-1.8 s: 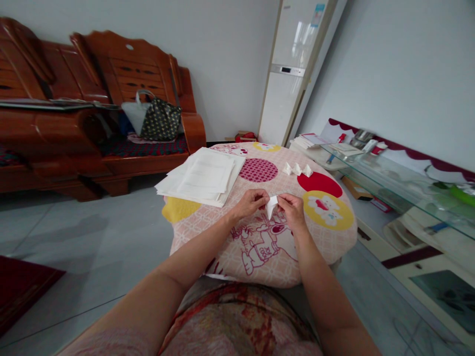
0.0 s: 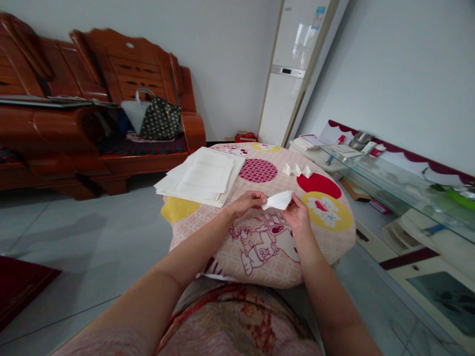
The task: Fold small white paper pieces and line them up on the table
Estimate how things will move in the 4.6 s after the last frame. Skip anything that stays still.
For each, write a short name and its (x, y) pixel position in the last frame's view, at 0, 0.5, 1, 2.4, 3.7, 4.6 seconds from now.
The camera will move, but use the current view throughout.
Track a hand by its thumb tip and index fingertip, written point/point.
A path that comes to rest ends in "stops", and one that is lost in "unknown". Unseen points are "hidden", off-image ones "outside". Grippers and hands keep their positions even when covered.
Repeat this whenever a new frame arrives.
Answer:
small folded white paper: (279, 201) (263, 199) (267, 201) (269, 206) (272, 207) (273, 206)
left hand: (268, 203)/(265, 205) (256, 186)/(251, 191) (269, 201)/(267, 202) (267, 204)/(267, 202) (271, 201)/(267, 204) (273, 201)/(267, 205)
right hand: (291, 191)/(289, 197) (279, 199)/(279, 200) (267, 202)/(264, 196) (270, 201)/(271, 203) (275, 202)/(276, 206) (277, 198)/(276, 203)

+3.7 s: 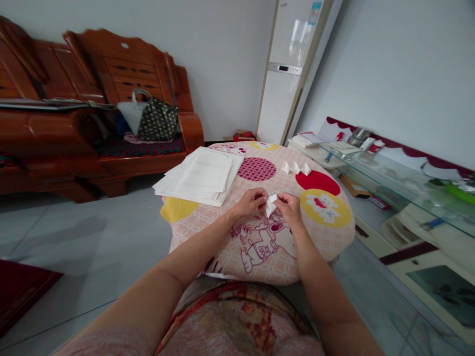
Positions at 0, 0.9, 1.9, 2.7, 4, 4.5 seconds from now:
left hand: (270, 199)/(266, 202) (272, 199)/(266, 203) (271, 197)/(265, 201) (267, 189)/(262, 195) (267, 195)/(264, 200) (265, 192)/(260, 196)
right hand: (273, 200)/(275, 204) (276, 196)/(275, 201) (271, 198)/(272, 203) (272, 196)/(268, 194) (270, 206)/(265, 196) (273, 204)/(272, 199)

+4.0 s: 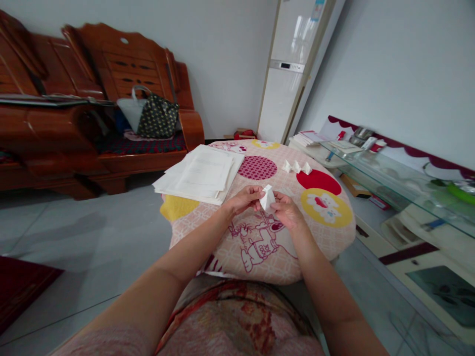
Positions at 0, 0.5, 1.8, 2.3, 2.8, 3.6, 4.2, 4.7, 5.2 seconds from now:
small folded white paper: (267, 199) (266, 197) (263, 213) (262, 218) (262, 219) (263, 219) (264, 217) (265, 218) (261, 216)
left hand: (268, 194)/(264, 199) (266, 191)/(260, 195) (258, 207)/(255, 212) (257, 211)/(254, 212) (256, 210)/(253, 213) (259, 211)/(263, 214) (259, 220)/(264, 213) (258, 220)/(263, 214) (251, 207)/(250, 213)
right hand: (271, 205)/(266, 195) (273, 203)/(272, 198) (268, 208)/(269, 211) (267, 212)/(269, 216) (267, 213)/(268, 217) (269, 212)/(270, 214) (268, 222)/(268, 213) (271, 207)/(266, 204) (267, 210)/(261, 206)

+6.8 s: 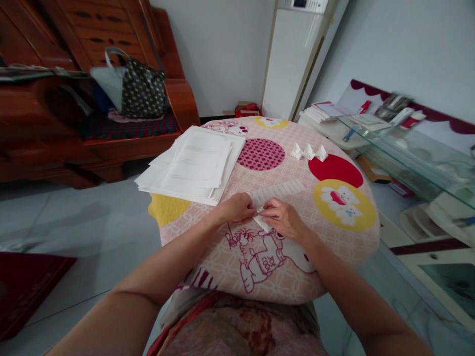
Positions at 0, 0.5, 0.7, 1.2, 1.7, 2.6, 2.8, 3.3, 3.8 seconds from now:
small folded white paper: (261, 220) (259, 214) (260, 214) (261, 215) (263, 218) (267, 174) (267, 178) (269, 183) (270, 183)
left hand: (255, 213)/(247, 221) (252, 206)/(248, 212) (253, 201)/(250, 207) (260, 205)/(256, 210) (263, 206)/(259, 208) (264, 174)/(260, 177) (264, 181)/(262, 182) (266, 184)/(259, 186) (266, 186)/(263, 185)
right hand: (263, 218)/(257, 219) (259, 225)/(254, 225) (258, 226)/(254, 224) (264, 226)/(265, 233) (272, 218)/(268, 219) (271, 177)/(272, 182) (272, 176)/(275, 183) (275, 174)/(280, 183) (275, 179)/(278, 185)

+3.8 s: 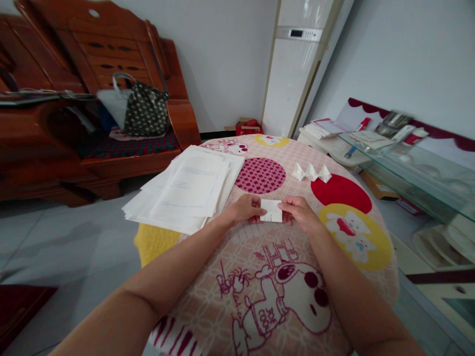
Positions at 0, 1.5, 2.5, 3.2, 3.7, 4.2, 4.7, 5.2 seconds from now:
left hand: (267, 214)/(263, 213) (254, 213)/(267, 216) (262, 215)/(262, 220) (266, 211)/(261, 214) (265, 212)/(261, 213) (265, 211)/(261, 213) (265, 211)/(261, 212) (258, 210)/(250, 217)
right hand: (276, 206)/(280, 212) (270, 218)/(273, 226) (274, 220)/(276, 224) (281, 218)/(281, 219) (280, 216)/(282, 219) (281, 216)/(282, 219) (282, 215)/(280, 215) (268, 217)/(268, 212)

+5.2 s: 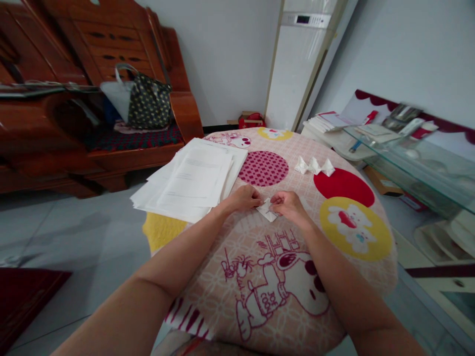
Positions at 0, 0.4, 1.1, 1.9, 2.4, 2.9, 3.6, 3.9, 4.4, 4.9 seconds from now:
small folded white paper: (268, 210) (267, 210) (266, 211) (267, 210) (270, 210) (270, 206) (271, 206) (274, 201) (274, 208) (278, 203)
left hand: (260, 202)/(253, 209) (258, 205)/(254, 207) (253, 206)/(253, 208) (254, 207)/(255, 206) (260, 207)/(263, 204) (271, 203)/(260, 205) (272, 205)/(267, 209) (272, 199)/(259, 205) (272, 199)/(269, 201) (272, 201)/(270, 202)
right hand: (271, 209)/(271, 204) (270, 209)/(270, 204) (265, 207)/(269, 205) (269, 208)/(270, 205) (280, 209)/(281, 208) (277, 206)/(280, 209) (277, 204)/(281, 209) (281, 198)/(282, 203) (279, 202)/(281, 207) (278, 202)/(279, 205)

